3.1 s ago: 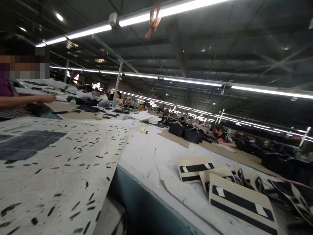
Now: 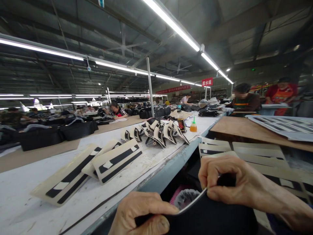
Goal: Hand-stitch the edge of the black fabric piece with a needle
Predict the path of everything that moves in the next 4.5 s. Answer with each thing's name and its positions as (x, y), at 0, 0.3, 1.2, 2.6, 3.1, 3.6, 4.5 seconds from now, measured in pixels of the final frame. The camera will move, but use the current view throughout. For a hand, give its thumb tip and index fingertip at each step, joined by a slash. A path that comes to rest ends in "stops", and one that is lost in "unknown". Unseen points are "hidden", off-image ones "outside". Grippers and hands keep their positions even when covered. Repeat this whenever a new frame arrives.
black fabric panel with cream backing: (208, 217) (207, 219) (192, 214) (172, 195) (182, 197) (193, 206) (195, 206)
right hand: (204, 194)/(218, 199) (205, 198)/(219, 201) (201, 187)/(213, 195) (190, 193)/(176, 186) (203, 179)/(204, 180) (204, 178)/(212, 181) (201, 176)/(210, 176)

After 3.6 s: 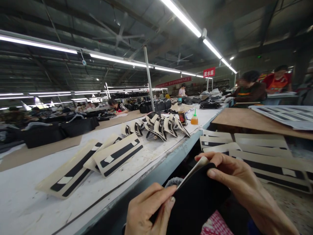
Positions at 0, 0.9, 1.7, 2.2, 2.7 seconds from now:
left hand: (169, 196)/(180, 191) (175, 198)/(184, 185) (179, 192)/(191, 179) (181, 191)/(189, 178) (185, 190)/(192, 180)
right hand: (205, 171)/(213, 174) (202, 169)/(211, 169) (199, 172)/(208, 174) (201, 178)/(203, 185) (199, 180)/(201, 189)

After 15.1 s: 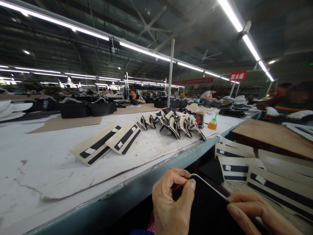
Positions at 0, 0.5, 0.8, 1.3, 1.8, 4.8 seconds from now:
black fabric panel with striped cream backing: (208, 209) (209, 210) (213, 211) (230, 211) (239, 214) (232, 216)
left hand: (190, 180)/(189, 192) (193, 181)/(198, 175) (195, 181)/(200, 183) (202, 182)/(215, 179) (200, 184)/(211, 187) (189, 195)/(209, 198)

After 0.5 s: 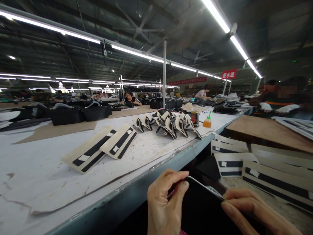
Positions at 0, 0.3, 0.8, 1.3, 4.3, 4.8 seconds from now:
black fabric panel with striped cream backing: (202, 209) (205, 210) (222, 208) (230, 210) (223, 213) (214, 210)
left hand: (186, 181)/(191, 175) (188, 181)/(193, 183) (195, 181)/(206, 178) (193, 184)/(203, 186) (182, 196)/(201, 197) (183, 190)/(196, 194)

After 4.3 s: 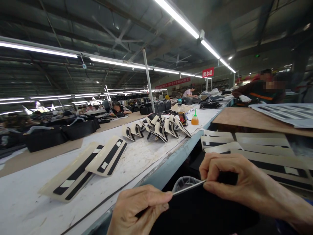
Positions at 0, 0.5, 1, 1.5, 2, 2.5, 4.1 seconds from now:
black fabric panel with striped cream backing: (201, 212) (193, 211) (193, 210) (197, 212) (183, 187) (179, 181) (208, 199)
left hand: (164, 204)/(178, 202) (165, 197)/(176, 199) (167, 194)/(178, 198) (181, 197)/(192, 195) (178, 175)/(189, 175) (171, 171)/(180, 169) unknown
right hand: (203, 182)/(219, 193) (203, 185)/(222, 195) (203, 181)/(218, 192) (201, 187)/(217, 197) (187, 170)/(191, 177) (195, 184)/(184, 170) (210, 165)/(222, 170)

